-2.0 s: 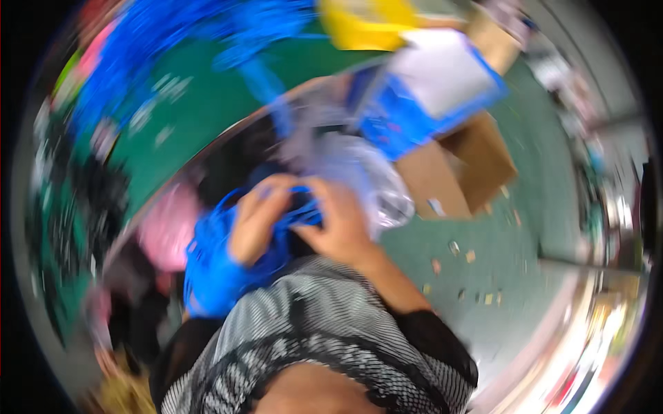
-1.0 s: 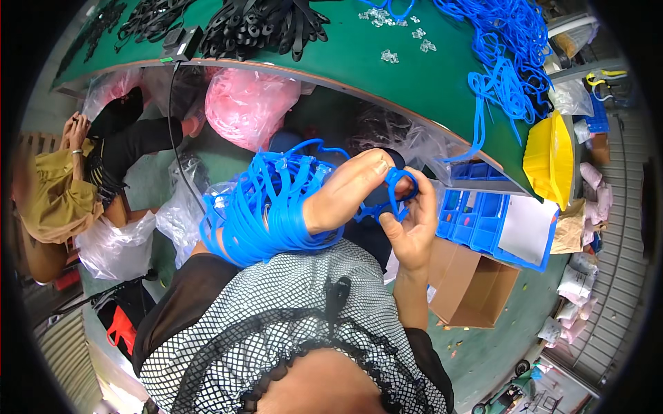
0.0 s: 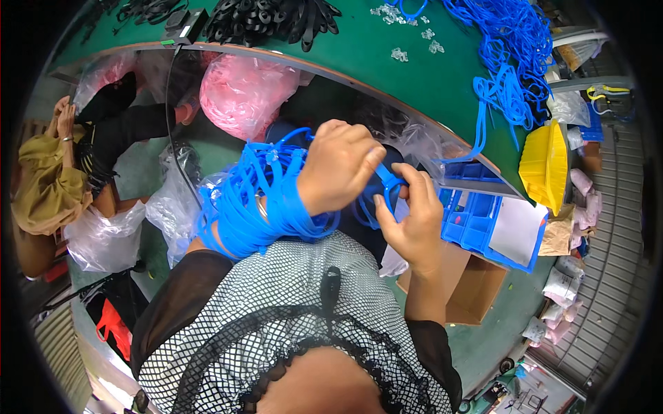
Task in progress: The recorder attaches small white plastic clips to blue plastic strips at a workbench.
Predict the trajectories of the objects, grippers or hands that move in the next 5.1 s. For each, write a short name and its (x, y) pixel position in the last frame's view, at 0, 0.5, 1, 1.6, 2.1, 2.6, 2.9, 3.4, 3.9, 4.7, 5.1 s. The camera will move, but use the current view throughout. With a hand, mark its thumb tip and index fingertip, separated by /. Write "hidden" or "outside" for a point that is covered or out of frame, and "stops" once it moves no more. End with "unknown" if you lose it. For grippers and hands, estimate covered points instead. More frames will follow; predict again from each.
blue plastic strap loop: (385, 186) (411, 193) (404, 195) (400, 190) (405, 173) (404, 167) (398, 165) (402, 139) (382, 99) (392, 90) (388, 86)
bundle of blue strap loops: (264, 199) (258, 192) (260, 194) (271, 187) (301, 126) (305, 123) (301, 120) (291, 115) (283, 115) (291, 117) (288, 120)
left hand: (380, 153)/(378, 153) (394, 167)/(385, 189) (394, 184)/(381, 185) (398, 151)/(389, 170) (394, 56)/(397, 40) (396, 57)/(397, 50) (393, 46)/(391, 45) (395, 44)/(392, 42) (391, 57)/(392, 55) (396, 59)/(399, 52) (389, 49)/(393, 43)
right hand: (381, 198)/(397, 168) (417, 206)/(428, 171) (416, 199)/(415, 200) (420, 202)/(418, 206) (427, 195)/(429, 195) (426, 186)/(426, 188) (421, 185)/(421, 185) (423, 149)/(423, 149) (397, 75)/(394, 81) (407, 74)/(402, 76) (405, 66)/(398, 68)

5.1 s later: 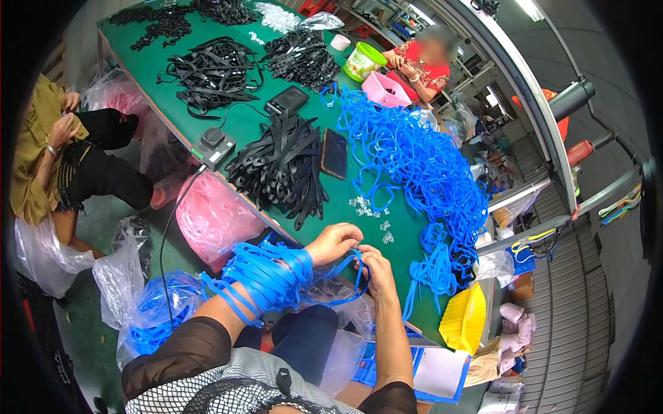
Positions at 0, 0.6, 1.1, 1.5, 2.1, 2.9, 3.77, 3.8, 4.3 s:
blue plastic strap loop: (347, 271) (354, 273) (344, 289) (324, 321) (323, 342) (322, 361) stops
small clear plastic clip: hidden hidden (357, 250) (341, 309) (338, 327) (337, 348) (334, 363) stops
bundle of blue strap loops: (264, 277) (261, 280) (259, 282) (233, 305) (224, 326) (225, 340) (228, 341) stops
right hand: (363, 257)/(357, 258) (366, 270)/(363, 272) (358, 291)/(355, 294) (344, 326)/(343, 326) (337, 358)/(341, 357) (334, 370)/(338, 367) (340, 370)/(344, 368) (340, 369)/(343, 368) (338, 365)/(340, 363)

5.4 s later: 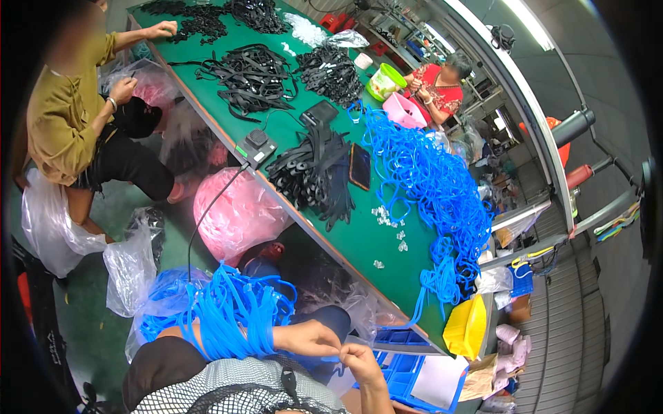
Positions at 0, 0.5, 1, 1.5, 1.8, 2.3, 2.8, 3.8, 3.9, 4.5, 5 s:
blue plastic strap loop: (331, 359) (328, 356) (328, 356) (328, 354) (328, 355) (328, 356) (330, 362) (329, 355) (328, 357) (339, 332) (337, 337)
left hand: (333, 354)/(337, 353) (333, 349)/(330, 345) (330, 351)/(324, 350) (328, 351)/(319, 355) (329, 352)/(318, 355) (327, 353)/(318, 357) (328, 359)/(323, 368) (326, 353)/(322, 355) (327, 354)/(326, 354) (340, 323)/(336, 333) (335, 334)/(333, 339)
right hand: (341, 356)/(338, 358) (337, 348)/(333, 348) (335, 349)/(330, 351) (333, 350)/(329, 352) (333, 349)/(330, 353) (333, 350)/(329, 353) (333, 357)/(331, 359) (331, 354)/(331, 354) (331, 356)/(330, 355) (348, 335)/(347, 334) (342, 340)/(343, 337)

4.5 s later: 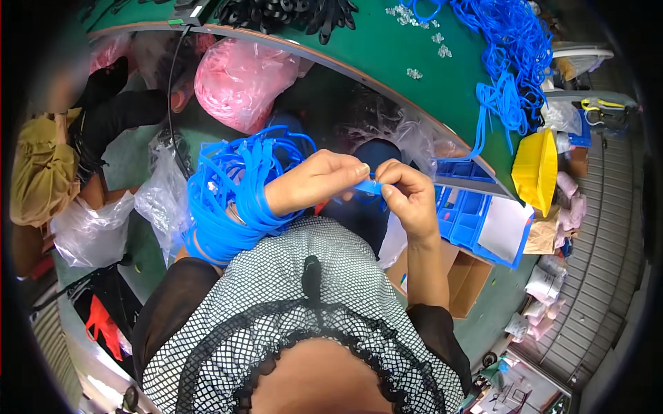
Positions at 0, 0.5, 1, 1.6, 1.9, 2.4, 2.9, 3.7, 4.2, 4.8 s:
blue plastic strap loop: (369, 188) (367, 197) (368, 188) (370, 192) (369, 189) (363, 192) (351, 198) (352, 207) (360, 218) (365, 159)
small clear plastic clip: (372, 182) (367, 193) (360, 183) hidden hidden hidden hidden hidden (362, 219) hidden
left hand: (365, 175)/(366, 189) (361, 194)/(362, 200) unknown
right hand: (382, 191)/(382, 189) (375, 199)/(376, 194) (360, 196)/(367, 177) (364, 203)/(365, 182) (365, 196)/(364, 176) (366, 196)/(366, 186) (365, 215)/(368, 206) (363, 227)/(363, 219) (368, 222)/(368, 214) (384, 187)/(395, 172)

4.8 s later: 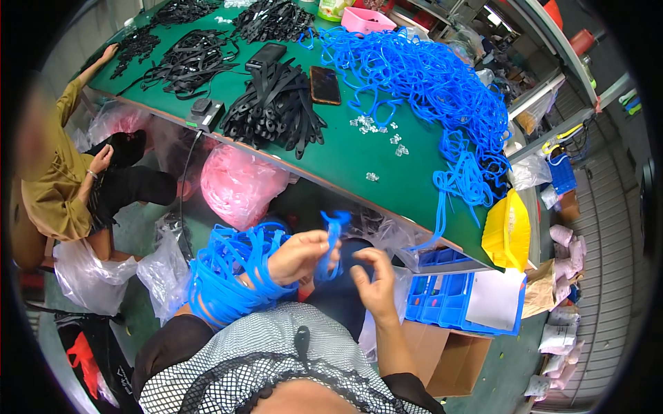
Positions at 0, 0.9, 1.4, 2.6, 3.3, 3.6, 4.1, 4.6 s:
blue plastic strap loop: (331, 244) (276, 258) (263, 246) hidden hidden hidden hidden hidden
blue plastic goggle frame: hidden hidden hidden (332, 213) (330, 274) (337, 293) (339, 292) (352, 283)
blue plastic split strap: (440, 219) (440, 219) (440, 219) (440, 219) (440, 219) (440, 221) (422, 229) (406, 241)
bundle of blue strap loops: (236, 274) (239, 275) (226, 279) (237, 275) (243, 281) (248, 280) (254, 280) (270, 280)
left hand: (326, 245)/(337, 243) (359, 303)/(366, 300) (342, 263)/(346, 260) (283, 191)/(300, 190) (322, 253)/(334, 255) (336, 279)/(345, 283) (342, 273)/(346, 277) (361, 285)/(367, 275)
right hand: (351, 268)/(359, 254) (271, 207)/(281, 218) (357, 119)/(355, 108) (385, 245)/(377, 233) (423, 245)/(422, 243) (424, 250)/(431, 249) (408, 258)/(405, 249) (368, 283)/(366, 273)

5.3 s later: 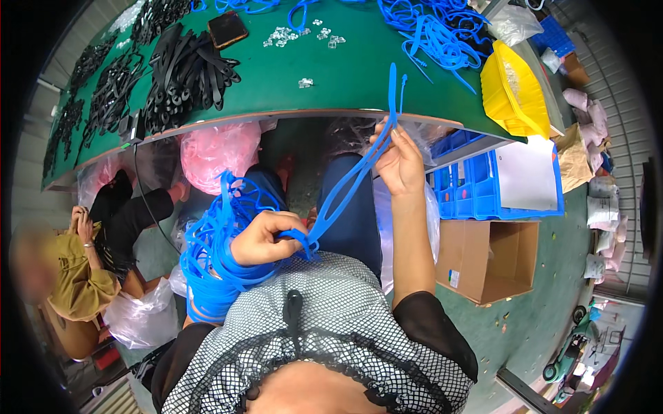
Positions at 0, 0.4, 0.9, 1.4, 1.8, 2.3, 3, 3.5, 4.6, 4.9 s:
blue plastic goggle frame: (297, 242) (278, 246) (252, 203) (231, 191) (290, 217) (298, 236) (310, 231) (298, 232) (290, 249) (289, 250)
blue plastic split strap: (357, 174) (356, 177) (359, 196) (399, 194) (318, 192) (298, 194) (297, 187) (307, 202) (321, 217) (319, 217)
bundle of blue strap loops: (223, 248) (216, 255) (208, 264) (198, 261) (203, 257) (209, 256) (216, 256) (215, 247) stops
left hand: (300, 244)/(308, 242) (276, 252)/(287, 248) (235, 190)/(250, 185) (199, 176)/(212, 171) (276, 203)/(292, 202) (281, 210)/(298, 217) (307, 215)/(311, 209) (292, 211)/(304, 215) (300, 227)/(300, 236) (300, 229)/(300, 238)
right hand: (397, 131)/(388, 120) (438, 101)/(430, 93) (505, 153)/(498, 143) (512, 176)/(510, 168) (344, 199)/(343, 188) (318, 218)/(310, 202) (313, 218)/(319, 200) (327, 193)/(327, 199) (344, 198)/(341, 196) (344, 198)/(341, 196)

